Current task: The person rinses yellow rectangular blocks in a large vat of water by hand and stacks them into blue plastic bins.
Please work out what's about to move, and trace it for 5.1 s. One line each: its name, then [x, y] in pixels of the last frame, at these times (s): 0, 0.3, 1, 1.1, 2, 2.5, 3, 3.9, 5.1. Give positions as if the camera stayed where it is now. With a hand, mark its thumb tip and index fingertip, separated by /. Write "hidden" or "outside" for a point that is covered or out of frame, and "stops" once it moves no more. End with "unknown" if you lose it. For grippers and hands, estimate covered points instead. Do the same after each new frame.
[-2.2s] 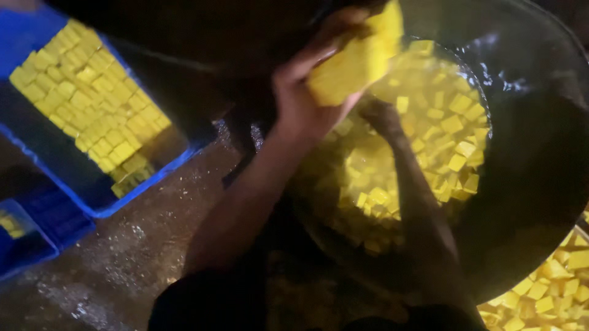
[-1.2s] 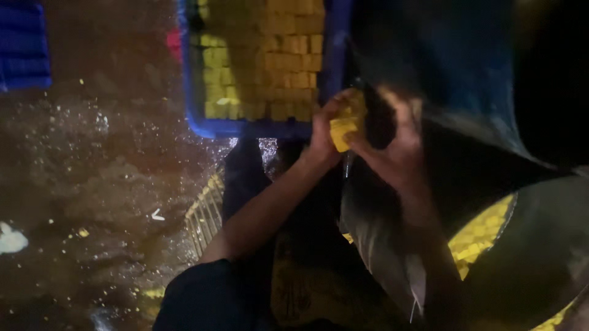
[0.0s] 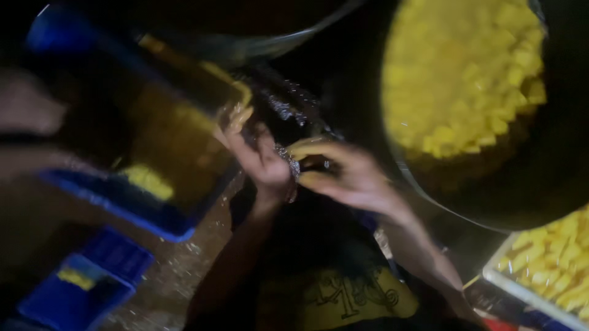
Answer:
stack of yellow blocks: hidden hidden [375, 98] [381, 88] outside outside outside [261, 98] [215, 130]
left hand: [265, 134]/[252, 110] [444, 69]/[466, 56] [376, 102]/[382, 93] [383, 90]/[387, 84] outside outside outside [251, 102]/[260, 75] [212, 140]/[212, 137]
right hand: [306, 181]/[301, 154] [437, 117]/[439, 106] [425, 77]/[426, 73] [444, 40]/[447, 40] outside outside [346, 71]/[350, 64] [279, 124]/[270, 105] [204, 127]/[203, 116]

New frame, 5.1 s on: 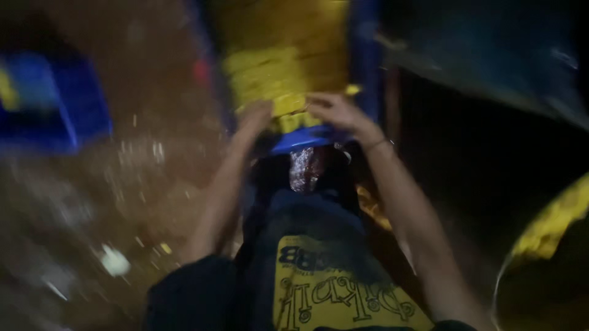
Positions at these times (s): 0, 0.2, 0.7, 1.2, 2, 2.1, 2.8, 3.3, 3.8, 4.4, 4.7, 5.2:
stack of yellow blocks: hidden hidden hidden hidden hidden hidden [511, 122] [524, 125] [577, 141] outside outside [388, 77]
small handful of yellow blocks: hidden hidden hidden hidden [525, 115] [541, 127] [565, 162] [563, 161] [579, 154] hidden hidden hidden
small handful of yellow blocks: hidden hidden hidden hidden hidden hidden hidden hidden hidden hidden [550, 97] [449, 130]
left hand: [269, 108]/[269, 105] [280, 70]/[261, 57] [505, 162]/[512, 150] [464, 139]/[468, 132] [491, 103]/[491, 102] [496, 103]/[502, 97] [512, 111]/[509, 108] [529, 114]/[526, 119] [556, 120]/[561, 123] outside outside [381, 79]/[386, 52]
right hand: [305, 106]/[302, 92] [384, 159]/[378, 127] [472, 177]/[478, 168] [443, 164]/[444, 160] [526, 117]/[525, 117] [543, 128]/[536, 129] [571, 175]/[572, 158] [570, 163]/[574, 156] [584, 156]/[584, 144] [511, 77]/[522, 66] [531, 102]/[542, 94] [445, 157]/[460, 114]

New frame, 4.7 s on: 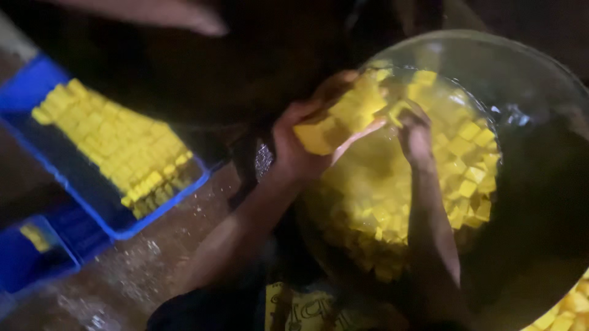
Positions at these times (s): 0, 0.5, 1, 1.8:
stack of yellow blocks: [342, 112] [167, 170] [187, 165] [116, 164]
small handful of yellow blocks: [401, 112] [180, 214] [207, 164] hidden
left hand: [322, 112]/[347, 83] [165, 173]/[178, 145] [171, 152]/[208, 146] [174, 146]/[167, 133]
right hand: [388, 122]/[391, 112] [195, 240]/[172, 199] [191, 168]/[196, 151] [205, 181]/[207, 156]

